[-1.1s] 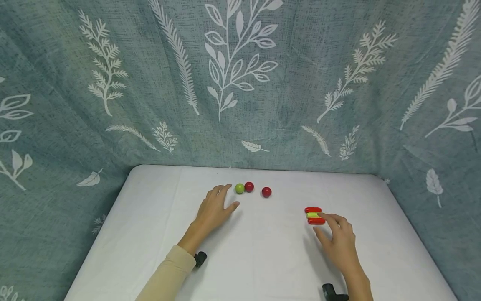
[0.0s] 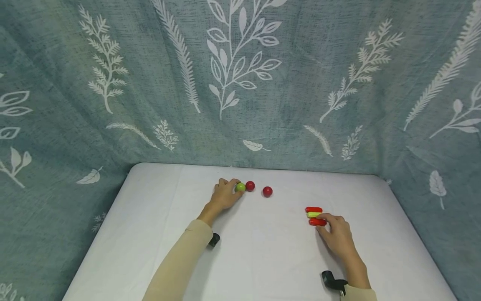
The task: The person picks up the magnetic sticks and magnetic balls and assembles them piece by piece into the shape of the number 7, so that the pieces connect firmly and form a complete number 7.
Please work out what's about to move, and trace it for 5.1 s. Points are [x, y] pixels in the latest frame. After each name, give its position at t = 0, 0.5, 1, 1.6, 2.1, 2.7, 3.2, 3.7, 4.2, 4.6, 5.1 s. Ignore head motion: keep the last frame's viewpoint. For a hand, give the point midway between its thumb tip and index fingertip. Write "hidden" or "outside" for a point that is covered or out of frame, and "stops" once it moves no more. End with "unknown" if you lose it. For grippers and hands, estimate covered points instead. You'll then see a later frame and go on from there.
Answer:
green magnetic ball: [240, 187] [240, 187] [237, 190] [222, 207] [209, 218] stops
red magnetic stick: [317, 222] [318, 224] [314, 223] [281, 222] [255, 220] [235, 219] [228, 220] [224, 222] stops
left hand: [247, 185] [247, 185] [243, 187] [229, 205] [217, 215] stops
right hand: [321, 220] [321, 222] [315, 221] [284, 220] [259, 219] [239, 218] [233, 218] [229, 220] [229, 220] [231, 219] [253, 207]

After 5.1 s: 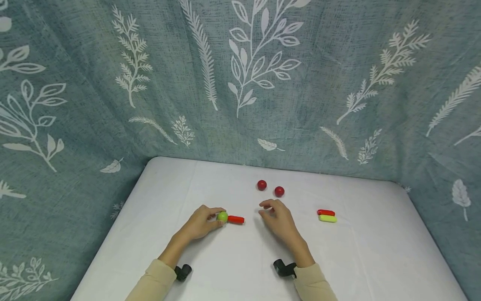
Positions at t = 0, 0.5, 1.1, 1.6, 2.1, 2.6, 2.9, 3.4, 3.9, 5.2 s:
red magnetic ball: [279, 191] [279, 191] [280, 191] [278, 192] [269, 205] [253, 220] [251, 222] stops
right hand: [265, 206] [285, 187] [284, 188] [283, 189] [273, 201] [258, 216] [255, 219] [254, 218] [256, 218] [327, 214]

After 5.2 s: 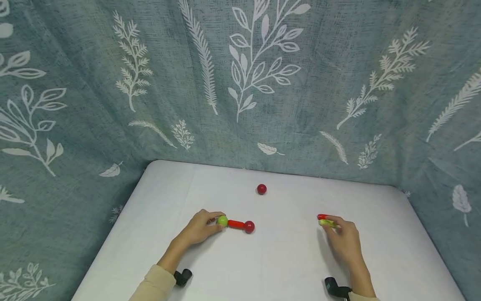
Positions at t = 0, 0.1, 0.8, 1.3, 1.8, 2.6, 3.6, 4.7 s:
yellow magnetic stick: [327, 222] [328, 222] [328, 225] [327, 225] [307, 227] [253, 245] [226, 257] [226, 259]
right hand: [327, 218] [329, 218] [333, 224] [332, 224] [312, 224] [259, 243] [233, 254] [257, 240]

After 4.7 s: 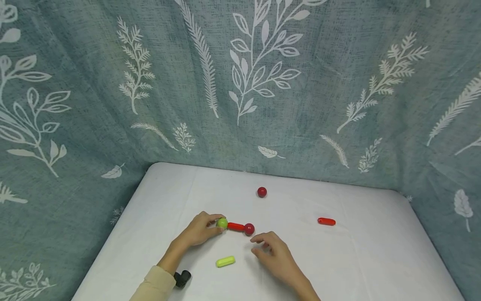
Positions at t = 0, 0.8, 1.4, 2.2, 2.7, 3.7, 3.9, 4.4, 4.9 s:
red magnetic stick: [326, 222] [326, 222] [326, 222] [327, 221] [326, 221] [310, 220] [301, 223] [282, 229] [266, 235]
right hand: [257, 242] [307, 224] [326, 215] [328, 219] [328, 219] [312, 217] [303, 219] [286, 225] [270, 231]

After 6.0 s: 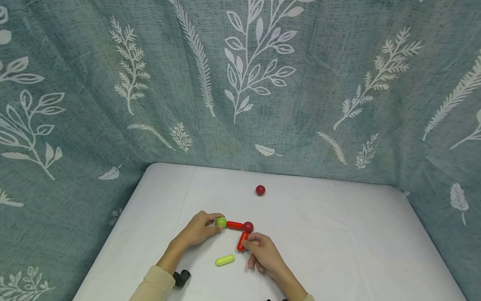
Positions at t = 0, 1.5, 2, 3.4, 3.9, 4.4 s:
yellow magnetic stick: [225, 260] [225, 260] [225, 260] [228, 255] [232, 253] [227, 255]
left hand: [230, 220] [227, 218] [235, 250] [237, 253] [240, 252] [236, 253]

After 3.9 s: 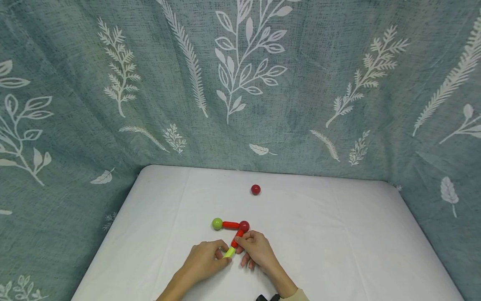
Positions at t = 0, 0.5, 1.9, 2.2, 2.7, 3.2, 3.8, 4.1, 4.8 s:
left hand: [236, 252] [232, 253] [226, 254] [228, 254] [235, 253] [235, 253] [235, 239] [245, 203] [261, 185]

